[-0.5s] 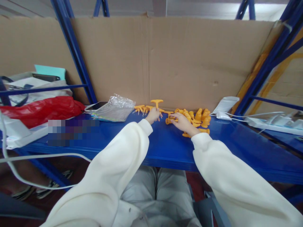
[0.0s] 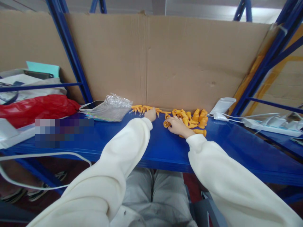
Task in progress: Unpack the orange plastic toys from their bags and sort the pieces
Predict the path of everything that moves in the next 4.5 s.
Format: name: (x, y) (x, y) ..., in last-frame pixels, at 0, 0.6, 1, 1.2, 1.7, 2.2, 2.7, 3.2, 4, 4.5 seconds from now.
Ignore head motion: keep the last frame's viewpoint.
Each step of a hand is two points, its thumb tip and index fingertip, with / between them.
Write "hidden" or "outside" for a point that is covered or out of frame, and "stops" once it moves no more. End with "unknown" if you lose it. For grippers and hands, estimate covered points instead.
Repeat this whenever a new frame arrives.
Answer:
orange T-handle corkscrew: (178, 125) (168, 112) (166, 111) (166, 113) (160, 111) (159, 111) (159, 110) (158, 113) (158, 112) (159, 115)
orange corkscrew sheath: (168, 124) (176, 112) (177, 111) (176, 113) (171, 110) stops
left hand: (155, 113)/(156, 111) (155, 117)/(157, 117) (153, 117)/(157, 115) (153, 116)/(157, 114) (162, 115)/(163, 109) (158, 114)/(160, 110) (158, 114)/(159, 110) (159, 116)/(159, 113) (157, 115)/(159, 111) (160, 118)/(160, 115)
right hand: (170, 126)/(164, 122) (173, 115)/(173, 111) (178, 115)/(174, 110) (178, 115)/(173, 111) (175, 114)/(170, 115) (172, 111)/(172, 110) (171, 112)/(172, 110) (171, 113)/(170, 109) (170, 115)/(172, 111) (176, 114)/(171, 109)

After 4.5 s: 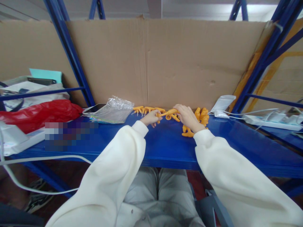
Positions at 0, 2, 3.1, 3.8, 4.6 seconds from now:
orange T-handle corkscrew: (160, 115) (160, 113) (172, 111) (160, 104) (157, 109)
orange corkscrew sheath: (172, 112) (210, 124) stops
left hand: (162, 118)/(162, 115) (159, 116)/(160, 111) (176, 123)/(174, 125) (161, 109)/(161, 112) (165, 117)/(169, 114)
right hand: (177, 113)/(171, 109) (209, 118)/(211, 117) (168, 117)/(175, 120) (171, 118)/(171, 120) (173, 119)/(173, 120)

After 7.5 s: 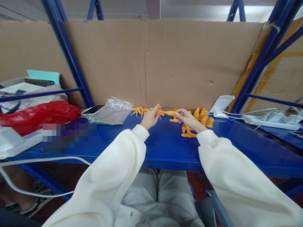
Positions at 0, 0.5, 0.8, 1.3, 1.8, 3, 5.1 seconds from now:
orange corkscrew sheath: (171, 113) (171, 113) (169, 114) (171, 112) (172, 111) (172, 112) (213, 117)
right hand: (172, 113)/(176, 114) (173, 115)/(173, 111) (172, 116)/(171, 113) (173, 111)/(175, 114) (173, 113)/(174, 109) (173, 115)/(174, 111) (213, 117)/(211, 114)

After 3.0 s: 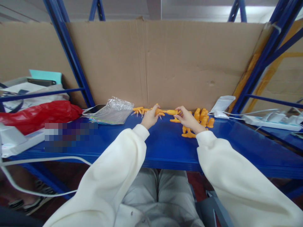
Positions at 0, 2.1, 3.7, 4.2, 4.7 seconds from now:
orange corkscrew sheath: (172, 112) (213, 118) (210, 119) stops
orange T-handle corkscrew: (175, 120) (175, 120) (175, 120) (172, 120) (166, 113)
left hand: (157, 115)/(160, 108) (158, 118)/(161, 111) (152, 115)/(155, 105) (155, 116)/(159, 112) (166, 121)/(166, 109)
right hand: (174, 115)/(174, 111) (213, 117)/(212, 115) (163, 110)/(161, 106) (170, 121)/(169, 122) (165, 109)/(166, 110)

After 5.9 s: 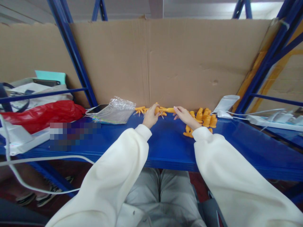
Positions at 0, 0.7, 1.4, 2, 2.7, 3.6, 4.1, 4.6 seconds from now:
orange corkscrew sheath: (170, 110) (171, 110) (172, 111) (174, 110) (199, 112) (200, 115) (208, 113) (213, 118)
orange corkscrew with sheath: (188, 134) (188, 134) (188, 134) (188, 134) (188, 134) (184, 125) (179, 125) (179, 125)
orange corkscrew with sheath: (210, 131) (210, 131) (210, 131) (210, 131) (210, 131) (191, 122) stops
right hand: (172, 107)/(170, 110) (173, 108)/(171, 109) (173, 108)/(172, 107) (176, 113)/(173, 109) (195, 114)/(198, 117) (188, 115)/(185, 122) (205, 117)/(207, 117) (211, 119)/(211, 118)

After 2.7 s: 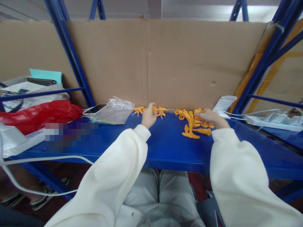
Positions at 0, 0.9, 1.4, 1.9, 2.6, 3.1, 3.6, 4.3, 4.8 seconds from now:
orange T-handle corkscrew: (157, 110) (157, 110) (158, 110) (158, 110) (161, 112) (160, 104) (160, 106) (161, 109) (161, 109)
orange corkscrew sheath: (198, 112) (198, 115) (206, 114) (211, 118) stops
orange corkscrew with sheath: (191, 131) (182, 126) (178, 125) (178, 125) (178, 125) (178, 125) (178, 125) (177, 123) (167, 110)
orange corkscrew with sheath: (203, 131) (190, 122) stops
left hand: (155, 113)/(156, 105) (155, 113)/(156, 106) (155, 113)/(156, 106) (157, 114)/(159, 107) (158, 115)/(163, 110) (152, 112)/(154, 105) (153, 113)/(155, 106) (158, 115)/(161, 114) (164, 117)/(165, 108)
right hand: (193, 115)/(196, 118) (187, 115)/(184, 122) (203, 117)/(205, 117) (209, 119)/(209, 118) (166, 122)/(163, 123) (160, 109)/(157, 109) unknown

